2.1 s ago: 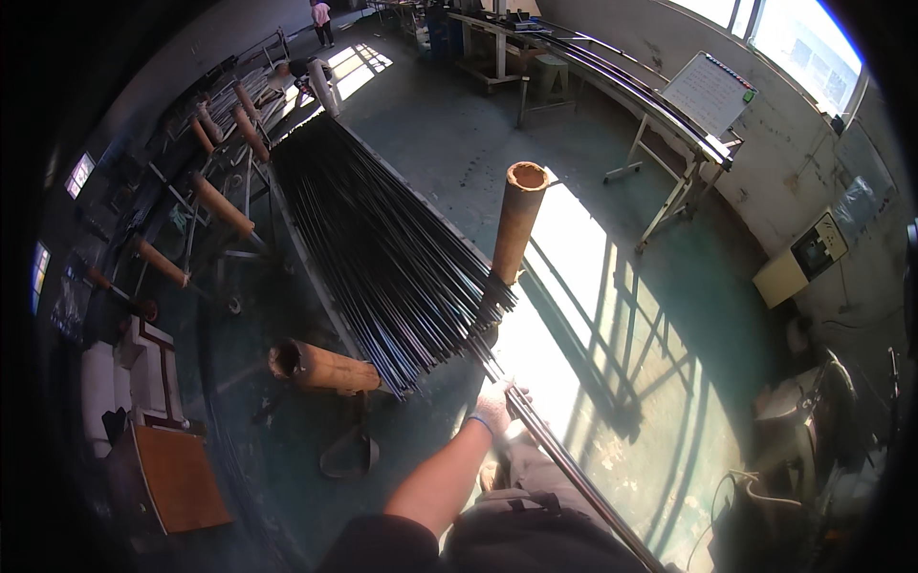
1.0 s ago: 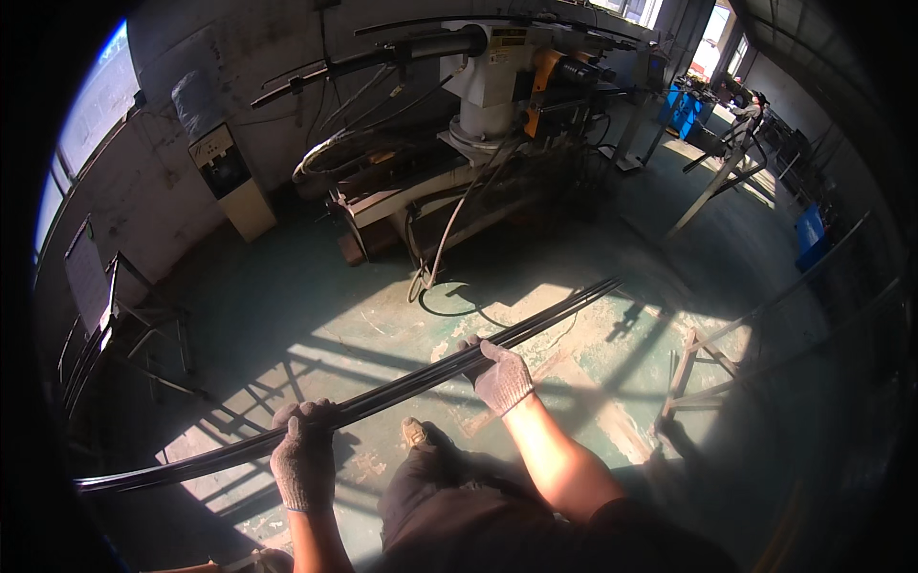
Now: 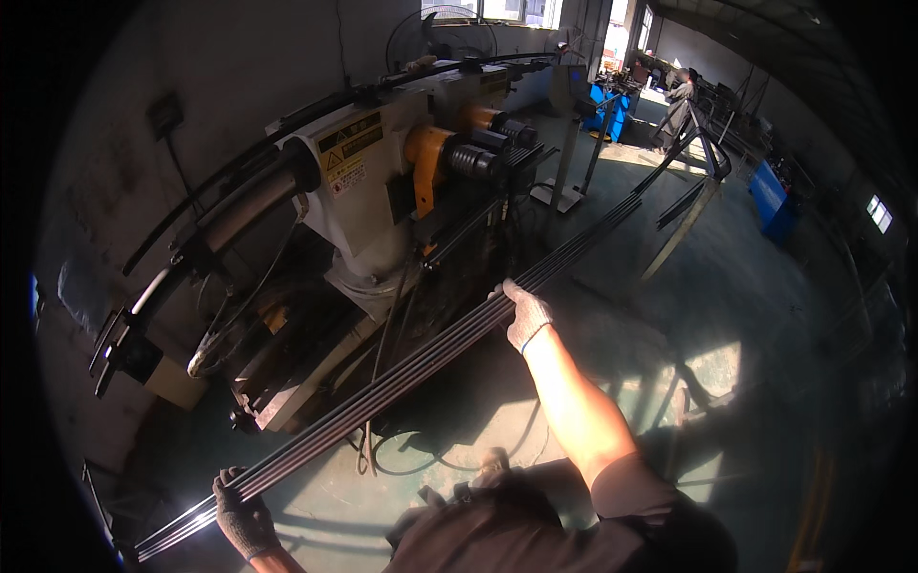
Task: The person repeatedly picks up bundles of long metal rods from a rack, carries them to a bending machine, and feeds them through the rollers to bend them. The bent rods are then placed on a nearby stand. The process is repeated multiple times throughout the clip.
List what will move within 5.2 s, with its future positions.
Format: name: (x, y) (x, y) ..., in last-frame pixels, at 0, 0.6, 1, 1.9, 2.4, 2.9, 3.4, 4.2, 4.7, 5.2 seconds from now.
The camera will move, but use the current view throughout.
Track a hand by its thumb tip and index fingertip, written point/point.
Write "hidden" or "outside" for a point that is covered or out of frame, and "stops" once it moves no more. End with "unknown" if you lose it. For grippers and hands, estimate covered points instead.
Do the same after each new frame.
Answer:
bundle of long dark metal rods: (456, 341) (498, 203) (498, 190) (489, 194) (488, 177) (449, 161) (461, 147) (494, 173) stops
left hand: (224, 482)/(224, 473) (308, 355)/(297, 346) (340, 301)/(328, 300) (368, 285)/(355, 280) (386, 274)/(371, 274) (237, 428)/(236, 421) (232, 453)/(217, 447) (409, 395)/(402, 393) (413, 338)/(411, 347) (422, 333)/(415, 327)
right hand: (508, 279)/(507, 280) (519, 170)/(506, 169) (505, 168)/(498, 172) (514, 184)/(505, 191) (525, 247)/(524, 255) (527, 295)/(524, 295) (541, 301)/(541, 299) (531, 304)/(532, 307) (526, 291)/(529, 294) (528, 256)/(524, 256)

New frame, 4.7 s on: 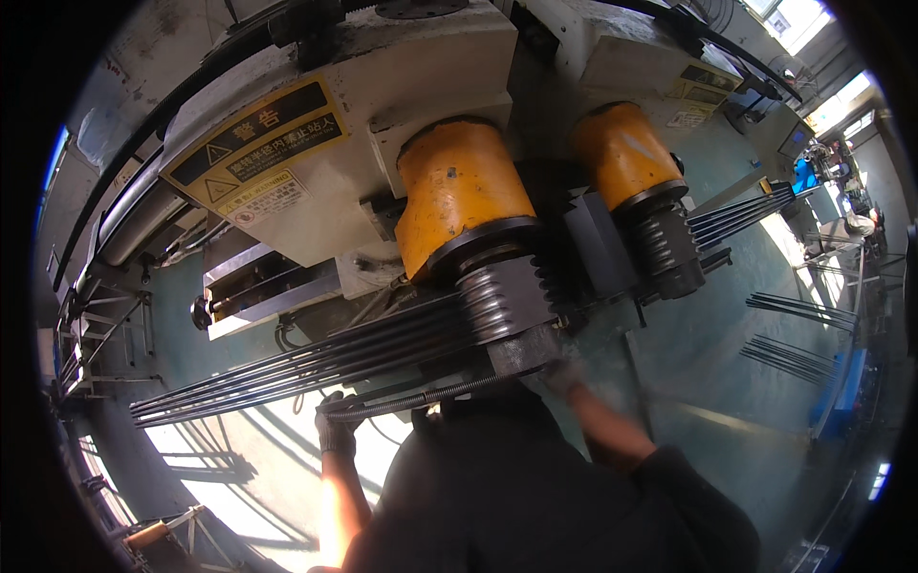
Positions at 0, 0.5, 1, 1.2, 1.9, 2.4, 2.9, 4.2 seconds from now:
bundle of long dark metal rods: (577, 286) (577, 286) (570, 287) (574, 295) (563, 289) (550, 283) (552, 281) (554, 297)
left hand: (345, 391)/(348, 386) (349, 404)/(346, 390) (219, 397)/(231, 362) (153, 395)/(172, 350) unknown
right hand: (540, 370)/(544, 369) (552, 376)/(552, 366) (617, 280)/(605, 264) (612, 266)/(599, 253) (594, 238)/(599, 223) (603, 231)/(603, 222) (597, 232)/(597, 220) (579, 243)/(581, 231)

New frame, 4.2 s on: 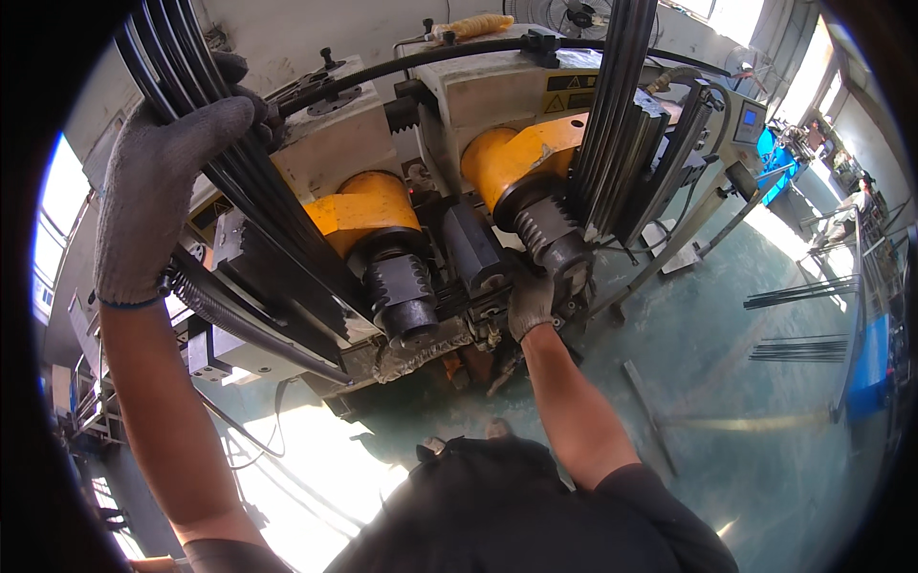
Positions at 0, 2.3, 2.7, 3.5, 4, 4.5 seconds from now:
bundle of long dark metal rods: (462, 298) (817, 421) (836, 354) hidden hidden hidden
left hand: (233, 115)/(237, 88) (626, 486)/(622, 475) (683, 483)/(673, 469) outside outside outside
right hand: (508, 262)/(508, 251) (850, 396)/(850, 397) (841, 343)/(842, 341) (542, 460)/(543, 454) (408, 534)/(412, 526) outside

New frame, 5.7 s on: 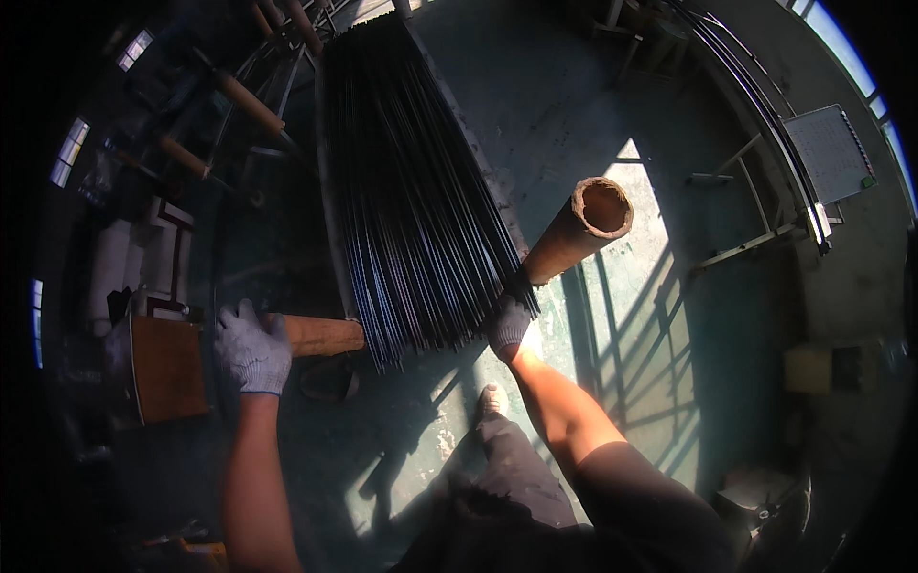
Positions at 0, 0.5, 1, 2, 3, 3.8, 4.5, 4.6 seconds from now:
bundle of long dark metal rods: hidden hidden hidden (518, 508) outside outside hidden hidden
left hand: (270, 317)/(248, 307) (281, 307)/(264, 304) (283, 315)/(265, 308) (509, 398)/(508, 403) outside outside outside outside
right hand: (488, 314)/(505, 299) (490, 311)/(504, 306) (485, 302)/(500, 314) (560, 564)/(568, 565) outside outside unknown

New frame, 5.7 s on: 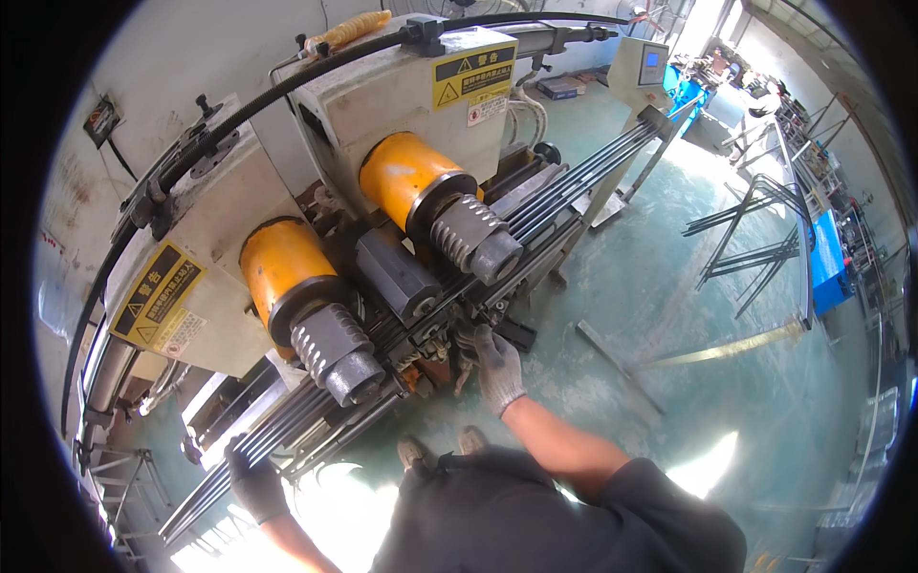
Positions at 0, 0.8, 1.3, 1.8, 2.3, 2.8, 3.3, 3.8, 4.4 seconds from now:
bundle of long dark metal rods: (430, 318) (366, 348) (382, 324) (463, 297) (413, 315) (413, 315) (413, 315) (401, 317) (385, 324)
left hand: (249, 451)/(240, 437) (231, 463)/(233, 447) (175, 530)/(170, 519) (171, 538)/(164, 523) (210, 544)/(218, 530) (293, 470)/(297, 462) (322, 482)/(321, 480) (246, 483)/(242, 483) (127, 468)/(106, 448)
right hand: (480, 329)/(466, 332) (491, 376)/(498, 374) (474, 426)/(474, 415) (498, 430)/(500, 422) (493, 431)/(495, 424) (498, 384)/(507, 379) (480, 408)/(481, 397) (460, 282)/(441, 284) (445, 266)/(437, 259)

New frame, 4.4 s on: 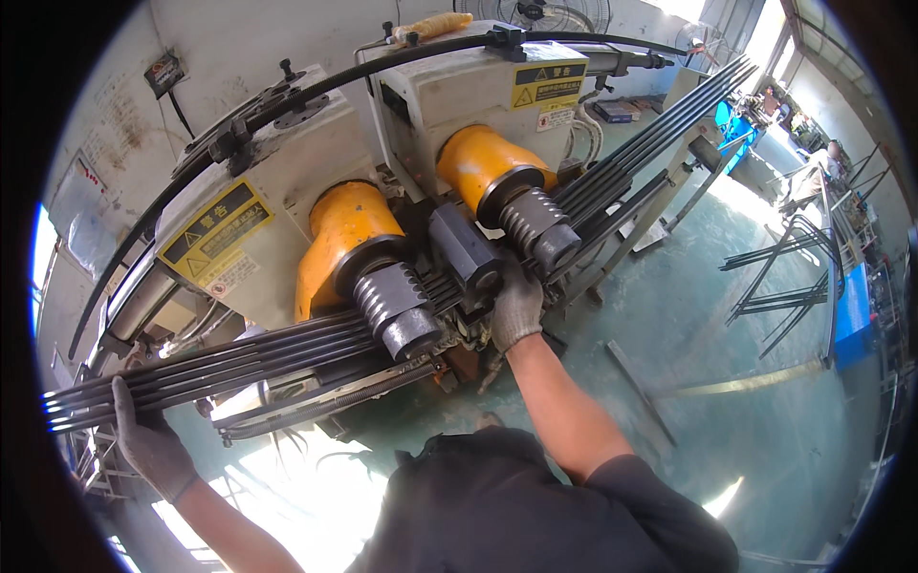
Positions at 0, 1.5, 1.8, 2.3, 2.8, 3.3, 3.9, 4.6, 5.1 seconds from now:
bundle of long dark metal rods: (452, 286) (449, 288) (450, 287) (449, 288) (453, 300) (453, 298) (464, 290) (680, 421) (817, 403)
left hand: (139, 393)/(121, 368) (250, 112)/(254, 100) (251, 110)/(256, 95) (256, 67)/(242, 60) (213, 112)/(210, 96) (180, 127)/(178, 119) (138, 172)/(148, 137) (269, 508)/(249, 472) (612, 476)/(614, 466)
right hand: (502, 255)/(495, 248) (494, 245)/(491, 238) (495, 243)/(494, 235) (493, 244)/(492, 235) (491, 265)/(485, 252) (491, 268)/(486, 251) (488, 283)/(482, 261) (666, 375)/(661, 371) (839, 376)/(838, 376)

